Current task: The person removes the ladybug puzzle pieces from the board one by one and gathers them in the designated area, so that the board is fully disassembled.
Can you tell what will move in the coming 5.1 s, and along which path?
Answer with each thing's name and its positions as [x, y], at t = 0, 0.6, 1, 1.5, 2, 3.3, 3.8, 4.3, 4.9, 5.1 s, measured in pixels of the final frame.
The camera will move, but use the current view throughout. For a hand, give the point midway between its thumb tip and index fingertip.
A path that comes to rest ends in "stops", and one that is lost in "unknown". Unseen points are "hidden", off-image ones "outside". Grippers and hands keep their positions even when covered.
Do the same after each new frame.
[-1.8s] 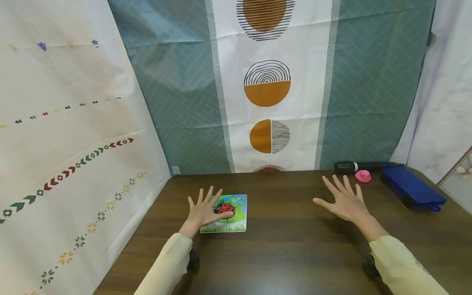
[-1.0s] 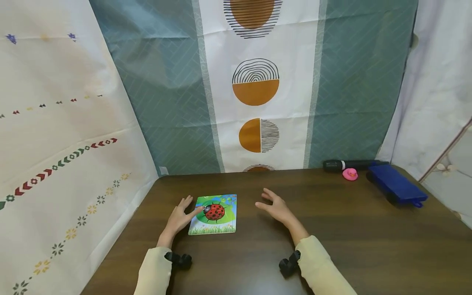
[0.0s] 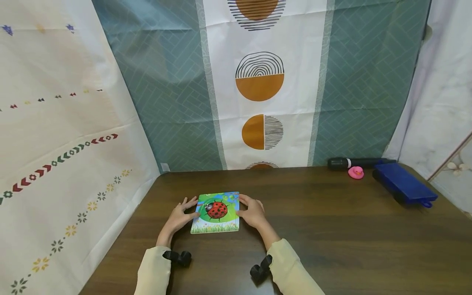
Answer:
ladybug puzzle board: [216, 212] [221, 208] [240, 207] [255, 209] [256, 211] stops
green corner puzzle piece: [206, 200] [209, 193] [225, 192] [240, 194] stops
blue, green and red edge puzzle piece: [219, 198] [223, 192] [239, 191] [254, 193] [254, 196] hidden hidden hidden hidden hidden
blue and green corner puzzle piece: [232, 197] [237, 191] [253, 190] [268, 193] [269, 196] stops
green puzzle piece with ladybug face: [204, 211] [208, 206] [225, 205] [241, 207] stops
red black-spotted center puzzle piece: [218, 211] [223, 206] [241, 205] [256, 207] [257, 209] hidden hidden hidden hidden hidden
left hand: [196, 206] [201, 203] [218, 203] [233, 204] [234, 206] unknown
right hand: [235, 203] [241, 199] [259, 198] [275, 199] [275, 202] [244, 197] stops

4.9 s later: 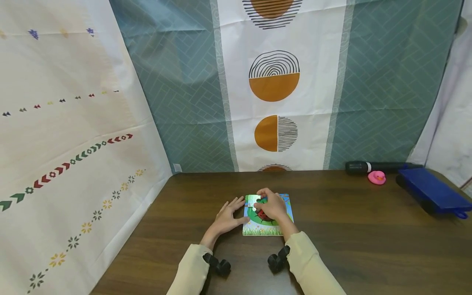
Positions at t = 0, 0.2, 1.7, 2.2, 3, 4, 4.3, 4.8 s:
green corner puzzle piece: [252, 200] [253, 200] [318, 195] stops
right hand: [254, 199] [254, 199] [323, 191] [323, 190] [260, 196] [257, 205] [257, 205] [261, 200]

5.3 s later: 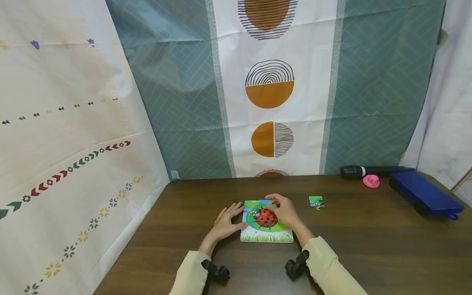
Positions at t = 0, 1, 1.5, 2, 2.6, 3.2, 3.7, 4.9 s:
blue, green and red edge puzzle piece: [266, 203] [266, 203] [271, 195] [306, 190] [335, 196] [333, 199] stops
right hand: [264, 203] [264, 205] [270, 197] [306, 188] [335, 192] [333, 196] [333, 198] [278, 203]

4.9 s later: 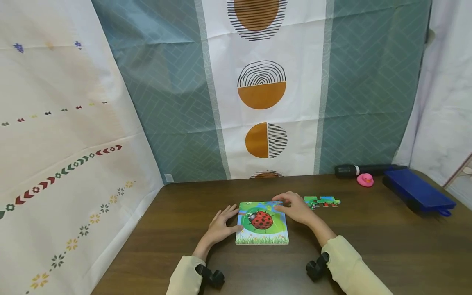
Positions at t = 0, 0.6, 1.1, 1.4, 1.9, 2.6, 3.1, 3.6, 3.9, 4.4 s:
blue and green corner puzzle piece: [276, 206] [276, 206] [275, 208] [275, 208] [275, 206] [290, 194] [335, 192] [348, 199] stops
right hand: [273, 204] [266, 215] [266, 215] [267, 213] [269, 208] [288, 190] [336, 187] [348, 194] [347, 196] [346, 198]

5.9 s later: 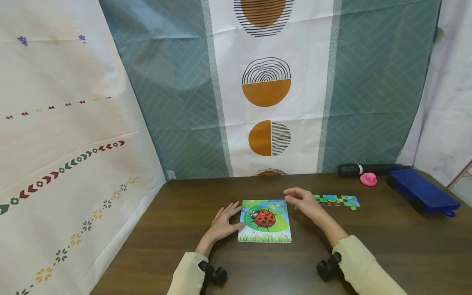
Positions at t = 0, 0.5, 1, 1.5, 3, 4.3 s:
green puzzle piece with ladybug face: [249, 219] [249, 219] [249, 219] [249, 218] [251, 211] [317, 208]
right hand: [284, 194] [254, 210] [251, 218] [250, 218] [255, 206] [320, 204]

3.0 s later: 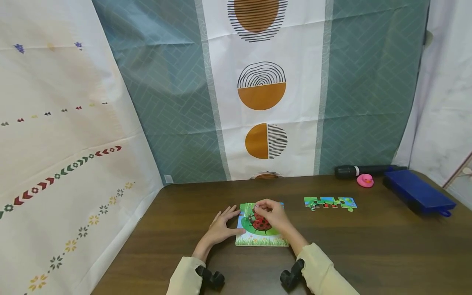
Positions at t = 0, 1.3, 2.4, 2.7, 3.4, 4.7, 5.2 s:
green puzzle piece with ladybug face: [249, 214] [314, 210] [313, 213] stops
right hand: [252, 209] [317, 206] [316, 213] [316, 214] [315, 208] [259, 223] [260, 224]

